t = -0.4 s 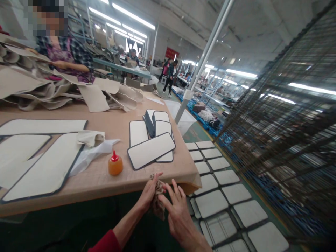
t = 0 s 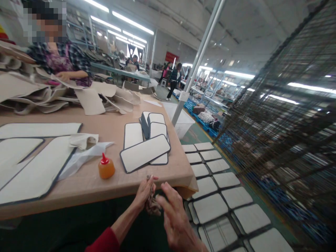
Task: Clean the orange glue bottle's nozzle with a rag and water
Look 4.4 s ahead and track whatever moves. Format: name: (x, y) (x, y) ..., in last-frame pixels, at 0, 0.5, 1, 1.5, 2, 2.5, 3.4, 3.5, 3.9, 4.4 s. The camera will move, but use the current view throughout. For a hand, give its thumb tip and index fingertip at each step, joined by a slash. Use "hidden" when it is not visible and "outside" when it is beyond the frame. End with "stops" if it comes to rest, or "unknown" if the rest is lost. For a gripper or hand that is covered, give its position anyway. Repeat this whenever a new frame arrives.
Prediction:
crumpled beige rag: (153, 198) (166, 190) (183, 194) (189, 185) (195, 189) (176, 181) (180, 175) (181, 173) (177, 168) (176, 172)
left hand: (156, 175)/(161, 178) (166, 168)/(169, 168) (182, 172)/(181, 170) (193, 179)/(187, 171) (186, 173)/(189, 180) (174, 161)/(181, 164) (188, 177)/(188, 188) (188, 176)/(186, 188) (176, 160)/(181, 161) (173, 159)/(176, 157)
right hand: (165, 216)/(158, 197) (210, 190)/(203, 176) (185, 193)/(186, 178) (196, 199)/(185, 185) (185, 186)/(179, 178) (199, 176)/(190, 165) (189, 170)/(187, 160) (192, 170)/(188, 160) (183, 181)/(187, 166) (200, 176)/(199, 162)

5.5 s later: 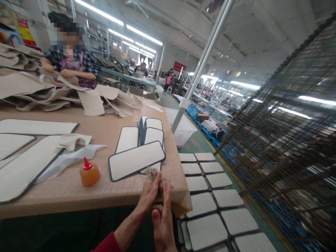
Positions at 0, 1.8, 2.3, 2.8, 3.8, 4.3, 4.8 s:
crumpled beige rag: (156, 180) (169, 193) (165, 196) (171, 201) (185, 214) (184, 212) (176, 201)
left hand: (167, 180)/(167, 184) (174, 181)/(176, 185) (180, 198)/(181, 202) unknown
right hand: (163, 205)/(174, 181) (168, 204)/(169, 191) (178, 197)/(180, 185) (190, 194)/(188, 187) (210, 196)/(198, 184) (201, 196)/(196, 184) (176, 212)/(184, 187)

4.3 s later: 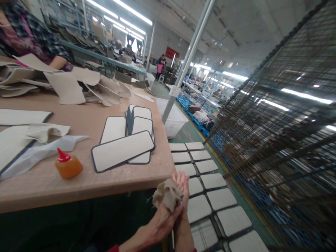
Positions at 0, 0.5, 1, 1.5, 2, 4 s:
crumpled beige rag: (168, 195) (160, 186) (159, 199) (154, 186) (161, 212) (182, 191)
left hand: (181, 201)/(183, 192) (173, 192)/(172, 197) (168, 188)/(171, 191) (169, 191)/(164, 193) (171, 197)/(174, 202) (176, 225)/(183, 203)
right hand: (186, 180)/(183, 169) (162, 196)/(171, 173) (171, 201)/(170, 169) (166, 190)/(180, 166) (163, 199)/(161, 192) (188, 189)/(178, 186)

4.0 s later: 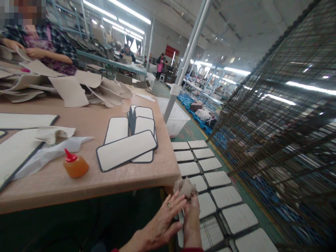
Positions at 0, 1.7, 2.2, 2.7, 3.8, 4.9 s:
crumpled beige rag: (185, 188) (176, 196) (175, 200) (177, 199) (185, 211) (184, 211)
left hand: (180, 221)/(186, 200) (178, 224)/(183, 224) (178, 229)/(183, 227) unknown
right hand: (191, 187)/(181, 183) (173, 188)/(174, 190) (168, 193)/(170, 196) (173, 190)/(173, 192) (177, 213)/(181, 221) (177, 208)/(173, 212)

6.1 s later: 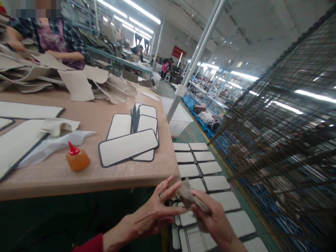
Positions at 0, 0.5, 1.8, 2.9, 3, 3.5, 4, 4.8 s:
crumpled beige rag: (189, 196) (193, 202) (193, 226) (188, 208) (188, 212) (186, 212) (186, 208) (183, 205)
left hand: (170, 216)/(183, 212) (165, 207)/(185, 209) (169, 232)/(187, 235) (170, 217)/(185, 221) (169, 218)/(183, 224) (170, 223)/(186, 227) (177, 232)/(187, 237) (176, 228)/(185, 231)
right hand: (193, 202)/(190, 198) (191, 192)/(190, 198) (187, 222)/(196, 233) (183, 199)/(182, 208) (179, 197)/(181, 209) (177, 200)/(178, 205) (177, 206)/(183, 208) (179, 198)/(180, 202)

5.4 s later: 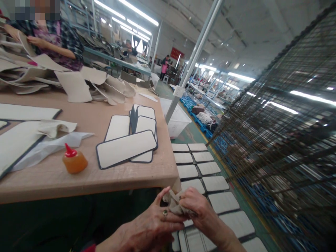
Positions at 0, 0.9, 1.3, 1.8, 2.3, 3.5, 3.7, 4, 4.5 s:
crumpled beige rag: (177, 205) (156, 186) (173, 192) (166, 195) (178, 192) (153, 193) (165, 205) (146, 188) (150, 195)
left hand: (170, 232)/(188, 231) (143, 166)/(160, 159) (153, 172)/(167, 166) (156, 172)/(168, 170) (156, 171)/(167, 170) unknown
right hand: (183, 205)/(182, 214) (150, 205)/(149, 188) (160, 182)/(159, 172) (162, 182)/(158, 177) (162, 184)/(158, 180) (147, 190)/(154, 174) (152, 183)/(152, 169) (151, 199)/(148, 183) (153, 216)/(144, 200)

